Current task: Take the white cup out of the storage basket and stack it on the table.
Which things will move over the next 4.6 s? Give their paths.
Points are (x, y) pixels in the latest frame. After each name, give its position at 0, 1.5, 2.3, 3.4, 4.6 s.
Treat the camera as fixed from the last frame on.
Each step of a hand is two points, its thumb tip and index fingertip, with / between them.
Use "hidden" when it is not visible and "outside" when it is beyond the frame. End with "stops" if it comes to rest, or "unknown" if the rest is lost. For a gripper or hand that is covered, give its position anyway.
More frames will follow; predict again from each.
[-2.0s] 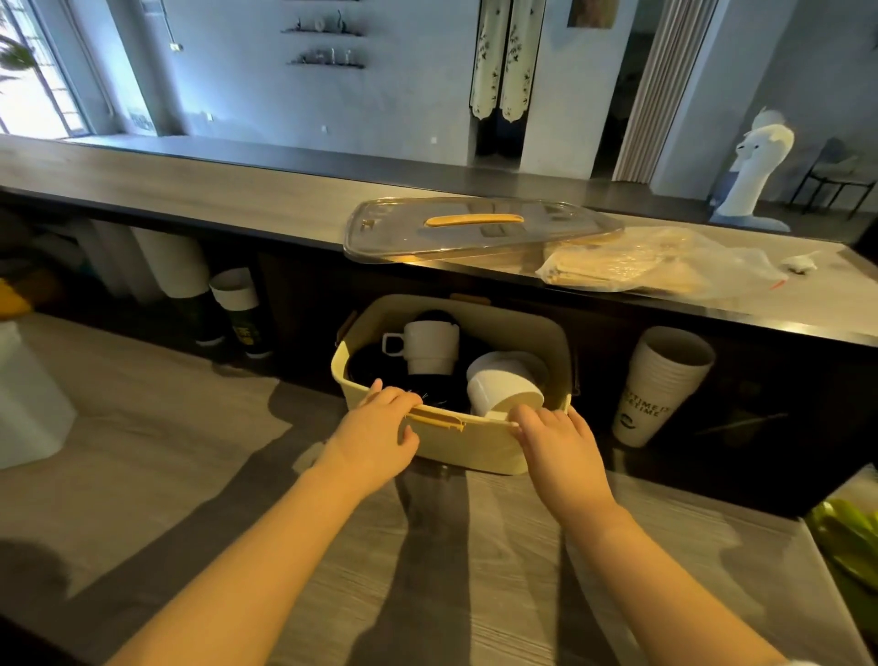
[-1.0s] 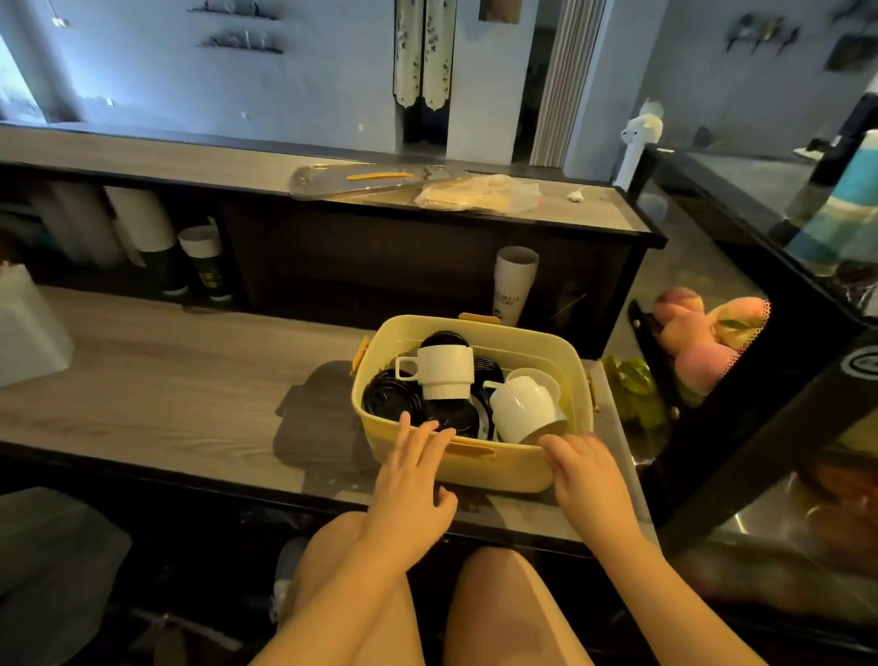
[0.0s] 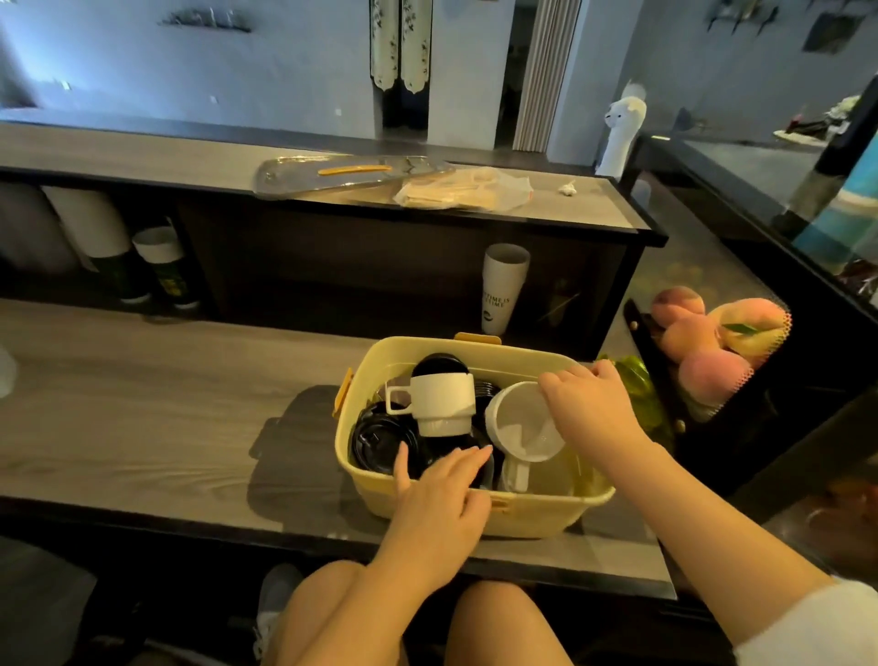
white mug: (527, 428) (292, 397) (304, 371) (315, 367) (323, 351)
white mug: (442, 402) (397, 316) (294, 326) (311, 323) (308, 321)
left hand: (478, 480)/(491, 435) (314, 417)/(263, 367) (323, 379)/(303, 352) (310, 363)/(295, 345) (509, 443)/(513, 442)
right hand: (550, 420)/(540, 393) (374, 340)/(450, 256) (278, 343)/(314, 295) (295, 334)/(337, 287) (550, 412)/(559, 418)

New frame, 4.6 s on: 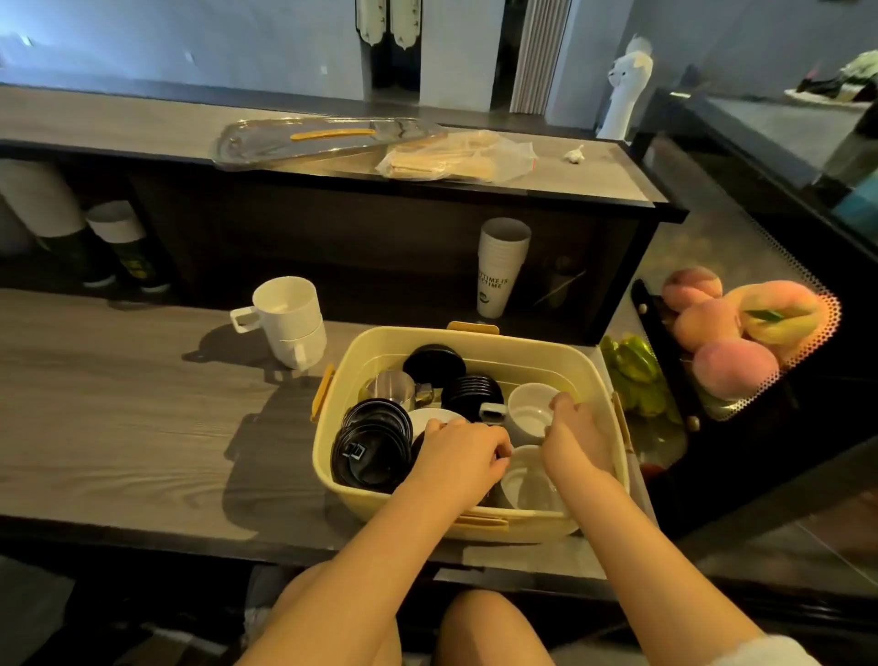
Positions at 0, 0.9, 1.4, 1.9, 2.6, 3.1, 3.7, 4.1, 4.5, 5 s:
white mug: (532, 479) (527, 466) (457, 442) (453, 471) (458, 472) (457, 471) (313, 346) (236, 408) (253, 398) (259, 380)
white mug: (532, 413) (528, 404) (529, 358) (466, 402) (468, 408) (465, 411) (303, 286) (220, 371) (250, 367) (243, 346)
left hand: (508, 449)/(513, 446) (500, 448)/(504, 432) (431, 431)/(431, 413) (421, 447)/(426, 439) (441, 478)/(442, 438) (470, 494)/(437, 408) (348, 383)/(299, 312) (272, 444)/(241, 394) (285, 410)/(261, 383) (279, 393)/(248, 363)
right hand: (553, 408)/(562, 414) (523, 433)/(529, 418) (538, 379)/(536, 381) (486, 433)/(474, 426) (484, 414)/(483, 405) (477, 418)/(503, 368) (325, 284)/(358, 189) (243, 319)/(262, 295) (296, 334)/(301, 339) (274, 328)/(296, 319)

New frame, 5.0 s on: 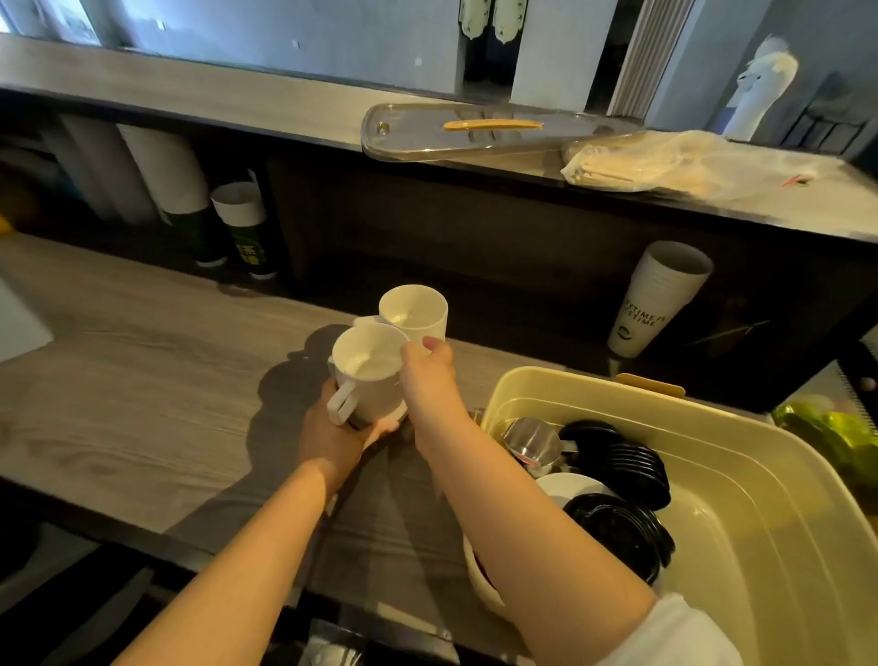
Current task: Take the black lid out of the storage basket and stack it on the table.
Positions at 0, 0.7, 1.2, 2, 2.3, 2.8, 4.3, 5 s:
stack of black lids: outside outside (691, 650) (668, 619) (659, 626) (647, 607) (465, 503) (355, 494)
left hand: (395, 422)/(361, 380) (536, 484)/(544, 433) (590, 532)/(568, 512) (576, 511)/(563, 502) (581, 511)/(572, 492) (581, 505)/(560, 501) (406, 432)/(402, 432) (333, 464)/(315, 483)
right hand: (406, 350)/(424, 339) (683, 514)/(663, 496) (644, 526)/(644, 483) (622, 526)/(627, 525) (597, 528)/(623, 514) (599, 535)/(632, 496) (483, 438)/(518, 400) (385, 468)/(408, 467)

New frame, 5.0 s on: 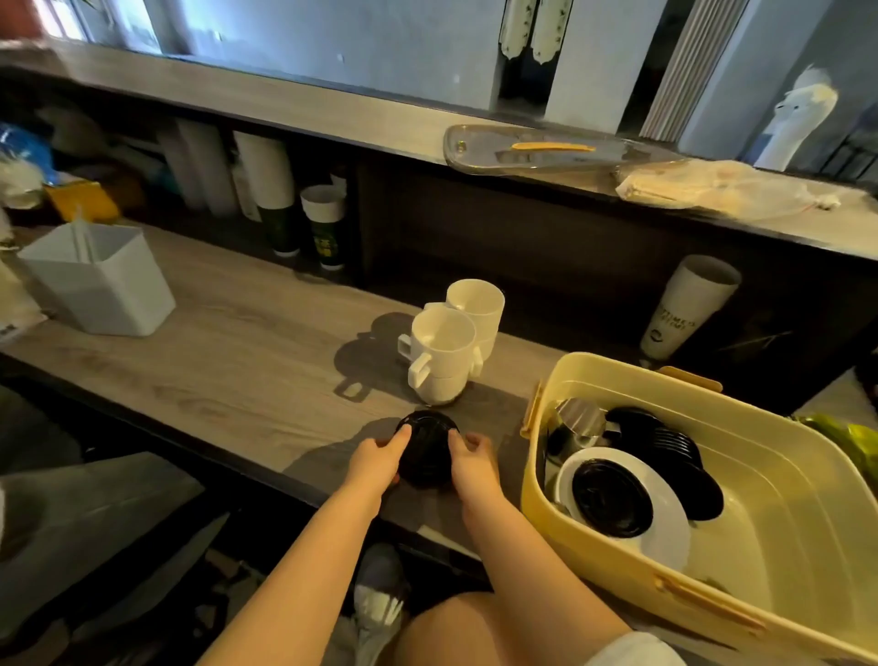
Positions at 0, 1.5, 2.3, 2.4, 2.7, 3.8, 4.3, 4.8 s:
stack of black lids: (425, 448) (446, 436) stops
stack of black lids: (668, 455) (668, 455) (668, 455) (668, 455) (668, 455) (650, 441) (638, 452) (639, 501)
left hand: (408, 423)/(385, 441) (611, 468)/(604, 466) (610, 464)/(604, 467) (609, 464)/(603, 467) (611, 464)/(604, 468) (612, 468)/(603, 467) (610, 446)/(591, 423) (614, 451)/(581, 434)
right hand: (451, 429)/(467, 433) (694, 503)/(705, 437) (718, 452)/(724, 439) (708, 444)/(708, 432) (672, 443)/(687, 435) (655, 456)/(675, 432) (637, 480)/(642, 420) (633, 536)/(622, 452)

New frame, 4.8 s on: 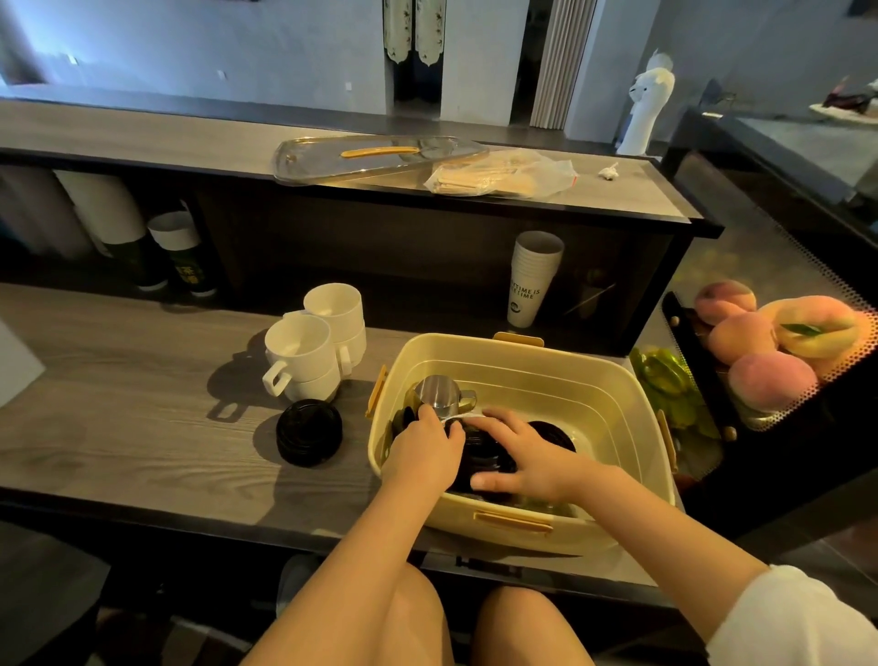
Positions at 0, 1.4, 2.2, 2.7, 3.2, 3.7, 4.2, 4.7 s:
stack of black lids: (480, 453) (458, 398) (203, 377) (224, 363) (223, 369) (237, 369) stops
left hand: (453, 414)/(432, 406) (451, 379)/(427, 367) (261, 399)/(252, 393) (287, 391)/(275, 390) (286, 384)/(274, 391) (283, 388)/(271, 412) (278, 384)/(281, 415) (279, 389)/(299, 414)
right hand: (469, 483)/(464, 414) (475, 383)/(493, 370) (297, 393)/(325, 394) (317, 388)/(342, 383) (331, 381)/(360, 384) (344, 387)/(366, 375) (347, 380)/(353, 396) (352, 374)/(357, 392)

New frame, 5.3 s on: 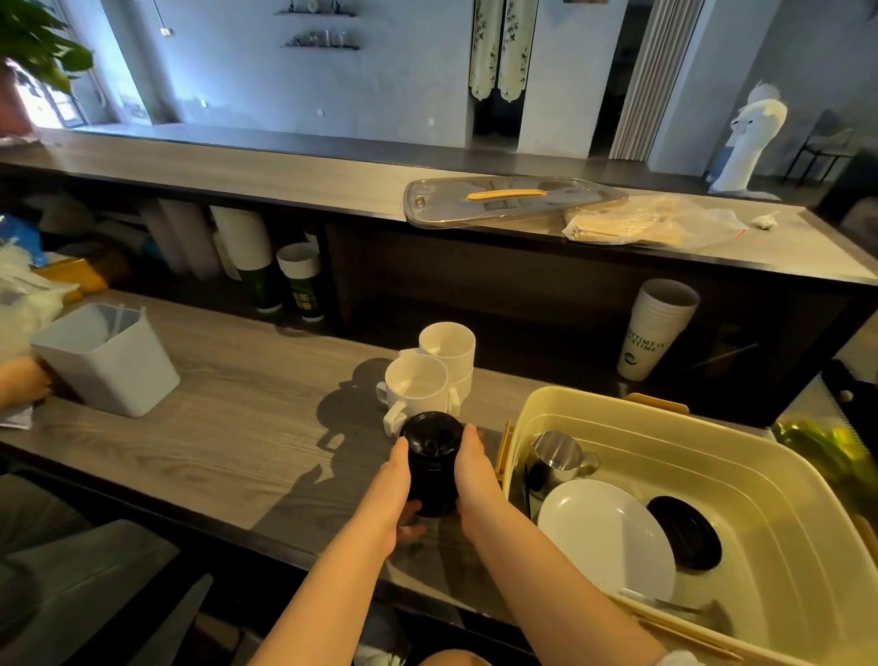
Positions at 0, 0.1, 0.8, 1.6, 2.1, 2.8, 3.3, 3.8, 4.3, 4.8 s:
stack of black lids: (432, 442) (432, 442) (433, 413) (445, 396) (451, 385) (442, 405) (441, 408) (431, 448) stops
left hand: (401, 439)/(412, 457) (403, 442)/(412, 456) (393, 431)/(405, 426) (396, 444)/(397, 429) (417, 467)/(413, 439) (429, 516)/(417, 472) (432, 539)/(424, 497) (428, 505)/(382, 464) (437, 488)/(405, 443) (438, 483)/(394, 434)
right hand: (470, 427)/(463, 442) (463, 427)/(475, 436) (448, 412)/(482, 383) (466, 397)/(506, 379) (472, 389)/(506, 374) (460, 403)/(498, 380) (460, 410)/(488, 391) (454, 442)/(481, 429) (456, 444)/(467, 441) (456, 434)/(487, 424)

